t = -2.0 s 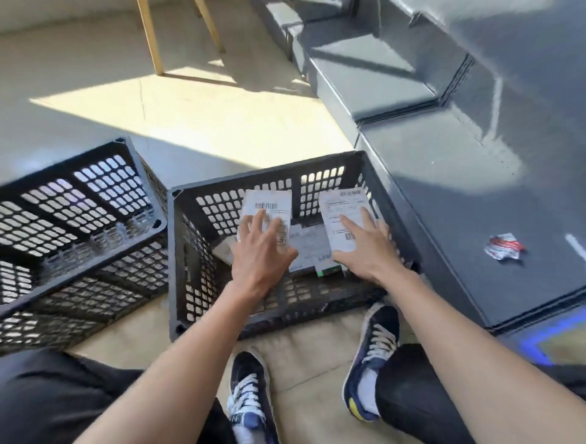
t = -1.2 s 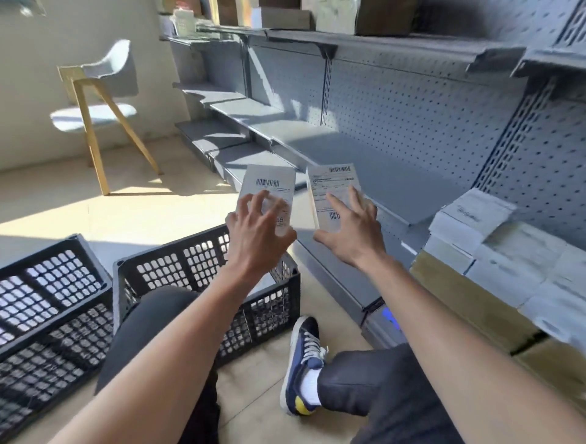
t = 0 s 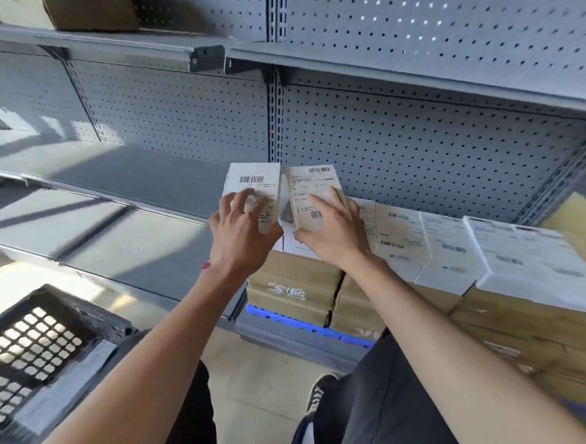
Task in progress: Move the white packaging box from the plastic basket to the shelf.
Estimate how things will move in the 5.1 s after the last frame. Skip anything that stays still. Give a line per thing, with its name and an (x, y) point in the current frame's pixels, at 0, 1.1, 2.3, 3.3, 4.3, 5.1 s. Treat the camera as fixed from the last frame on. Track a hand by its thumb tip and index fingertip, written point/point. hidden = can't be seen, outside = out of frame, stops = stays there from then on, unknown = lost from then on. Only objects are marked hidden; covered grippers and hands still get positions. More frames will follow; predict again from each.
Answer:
white box with barcode label: (251, 195) (266, 182) (267, 184) (241, 190) stops
slim black box with white label: hidden hidden hidden hidden (74, 358) (105, 359)
left hand: (277, 223)/(267, 200) (284, 195)/(280, 188) (273, 194)/(274, 183) (79, 339)/(86, 326) (21, 414)/(19, 410) (72, 422)/(76, 398)
right hand: (296, 231)/(310, 195) (291, 206)/(308, 193) (299, 211)/(306, 196) (126, 319)/(124, 301) (63, 385)/(59, 365) (112, 376)/(98, 366)

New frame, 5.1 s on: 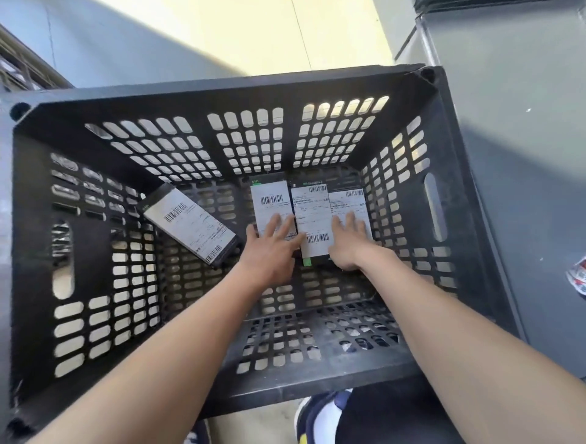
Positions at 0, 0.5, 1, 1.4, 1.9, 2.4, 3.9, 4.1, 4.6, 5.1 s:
slim black box with white label: (312, 222) (312, 222) (294, 211) (295, 205) (293, 209) (298, 225) hidden hidden hidden hidden
slim black box with white label: (351, 218) (327, 220) (332, 212) (341, 207) (344, 207) (390, 220) hidden hidden hidden hidden
black and green labeled box: (273, 211) (244, 217) (245, 221) (245, 221) (245, 221) (245, 221) hidden hidden hidden hidden
left hand: (289, 257)/(303, 229) (264, 253)/(278, 234) (306, 238)/(303, 214) (322, 233)/(303, 198) (312, 243)/(308, 212) (303, 267)/(309, 228) unknown
right hand: (345, 249)/(337, 214) (323, 245)/(316, 204) (327, 250)/(322, 203) (336, 242)/(331, 198) (335, 238)/(340, 197) (359, 266)/(378, 202) unknown

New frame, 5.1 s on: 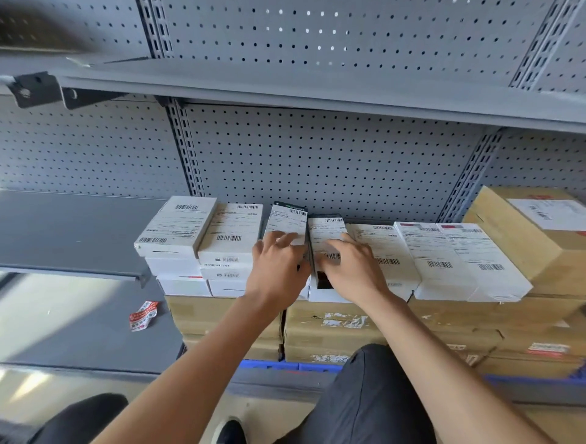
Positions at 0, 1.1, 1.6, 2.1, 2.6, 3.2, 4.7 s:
slim black box with white label: (329, 245) (320, 246) stops
left hand: (303, 259)/(306, 253) (289, 269)/(276, 251) (288, 269)/(274, 252) (287, 267)/(279, 248) (271, 266)/(268, 245) (81, 352)/(74, 324) outside
right hand: (319, 253)/(326, 236) (312, 268)/(311, 248) (307, 265)/(305, 249) (308, 266)/(304, 252) (298, 268)/(297, 246) (110, 345)/(100, 317) outside

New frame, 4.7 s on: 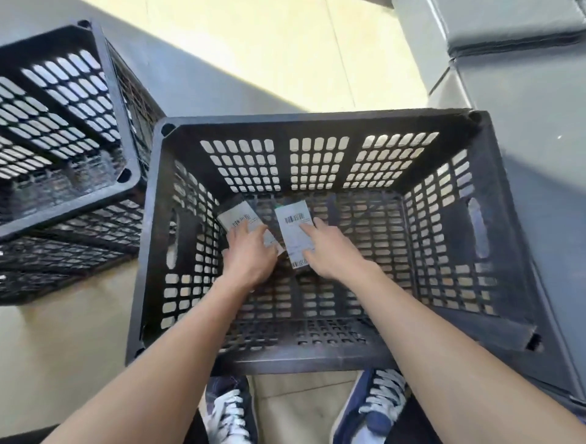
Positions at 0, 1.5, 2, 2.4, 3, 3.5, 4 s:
black and green labeled box: (248, 229) (275, 230) (280, 226) (327, 208) outside hidden hidden
black and green labeled box: (297, 233) (323, 226) (341, 221) (398, 215) outside hidden hidden
left hand: (273, 242)/(264, 224) (296, 244)/(278, 218) (299, 256)/(290, 217) (349, 252)/(343, 198) outside unknown
right hand: (306, 248)/(302, 222) (306, 249)/(323, 215) (329, 242)/(338, 213) (370, 241)/(396, 199) outside unknown

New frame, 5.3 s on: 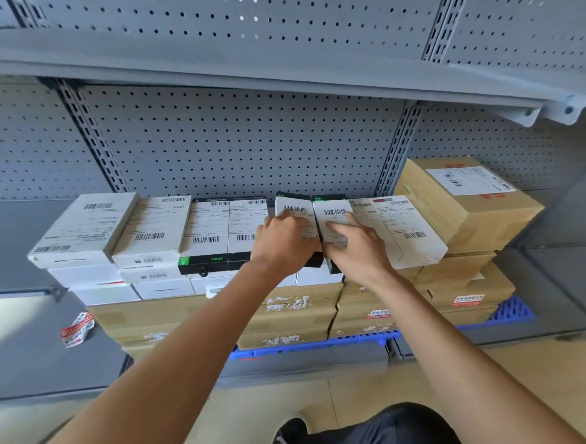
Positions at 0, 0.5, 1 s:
left hand: (316, 238)/(310, 226) (308, 243)/(297, 224) (307, 243)/(297, 228)

